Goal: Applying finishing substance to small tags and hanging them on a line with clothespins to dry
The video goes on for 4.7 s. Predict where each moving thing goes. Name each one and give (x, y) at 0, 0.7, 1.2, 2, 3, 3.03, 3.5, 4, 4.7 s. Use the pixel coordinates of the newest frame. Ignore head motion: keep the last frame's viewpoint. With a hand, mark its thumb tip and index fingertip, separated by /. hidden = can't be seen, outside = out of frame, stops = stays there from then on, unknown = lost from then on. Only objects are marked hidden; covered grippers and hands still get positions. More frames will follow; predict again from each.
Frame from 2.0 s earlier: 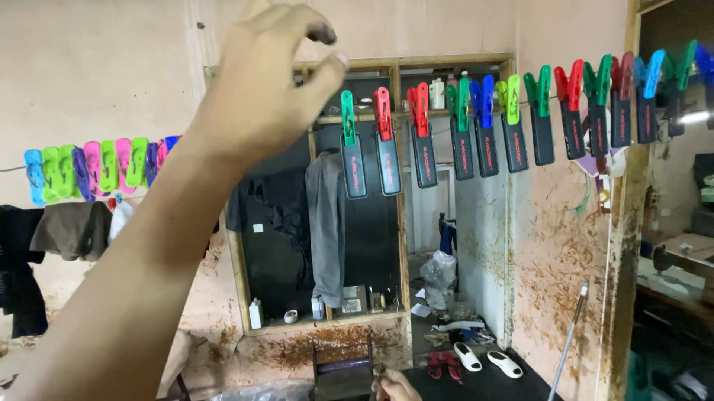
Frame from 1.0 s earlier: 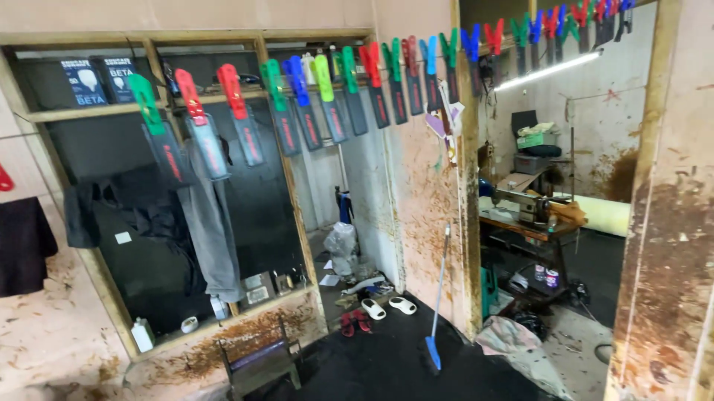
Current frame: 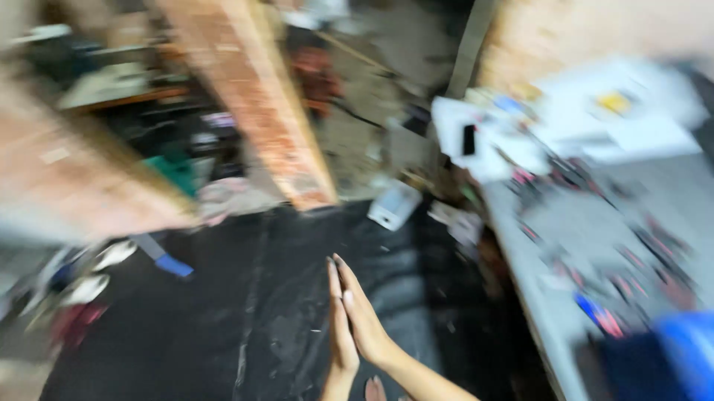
left hand: (297, 382)/(296, 345) (543, 345)/(565, 321) (609, 285)/(644, 287) (619, 265)/(621, 300) (636, 262)/(640, 278) (634, 264)/(638, 274) (642, 312)/(655, 292) (637, 319)/(661, 303) (646, 318)/(657, 301)
right hand: (346, 295)/(337, 265) (519, 376)/(543, 346) (592, 350)/(599, 316) (627, 274)/(584, 298) (603, 277)/(590, 275) (596, 277)/(591, 275) (585, 302)/(584, 304) (583, 306)/(578, 309) (572, 307)/(570, 308)

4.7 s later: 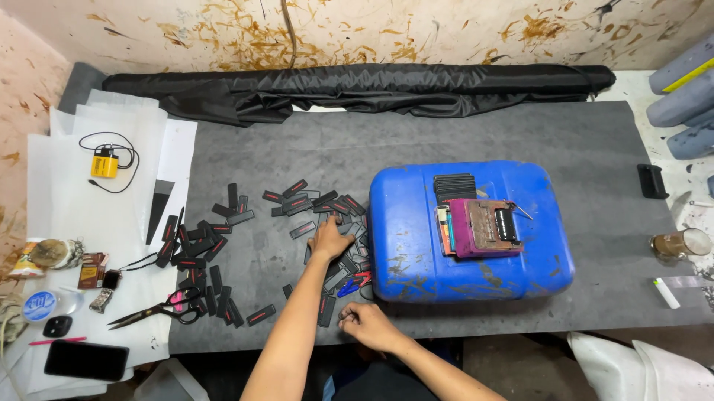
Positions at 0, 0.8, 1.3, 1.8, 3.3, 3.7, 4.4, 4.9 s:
stack of black tags: hidden hidden (350, 220) (320, 262) (331, 288) (352, 328) (371, 330) (407, 307)
left hand: (351, 238)/(338, 220) (346, 241)/(345, 220) (346, 230)/(345, 214) (317, 266)/(320, 253) (340, 298)/(349, 293) (339, 312)/(355, 319) (373, 333)/(380, 314) (392, 297)/(396, 286)
right hand: (344, 325)/(344, 324) (344, 328)/(346, 327) (348, 328)/(348, 328) (339, 295)/(339, 285) (339, 335)/(342, 281) (352, 357)/(344, 294) (367, 359)/(385, 287) (402, 329)/(419, 267)

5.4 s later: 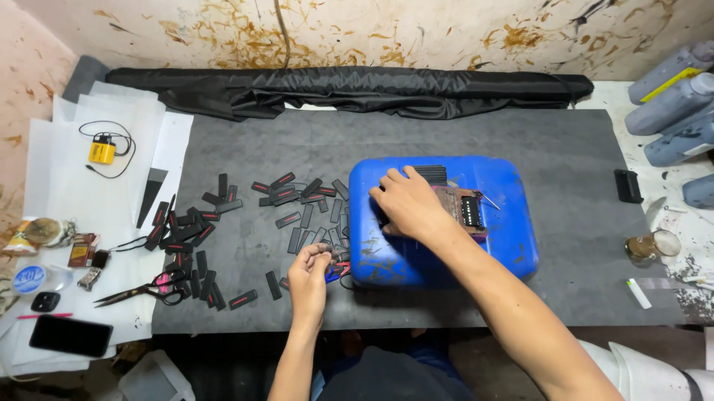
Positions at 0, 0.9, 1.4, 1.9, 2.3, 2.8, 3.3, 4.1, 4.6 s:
black tag with red lettering: hidden (408, 223) (481, 236) (526, 246) (536, 241) (507, 204) (495, 203) (505, 206) (508, 205)
left hand: (327, 255)/(329, 248) (394, 243)/(397, 223) (476, 244)/(472, 235) (531, 260)/(528, 244) (514, 249)/(511, 235) (450, 227)/(445, 217) (411, 252)/(403, 240) (412, 251)/(406, 239) (415, 243)/(411, 233)
right hand: (391, 232)/(381, 196) (408, 246)/(412, 195) (508, 249)/(505, 224) (539, 257)/(534, 241) (553, 248)/(559, 221) (512, 211)/(511, 204) (502, 209)/(500, 200) (513, 211)/(511, 204) (513, 212)/(513, 205)

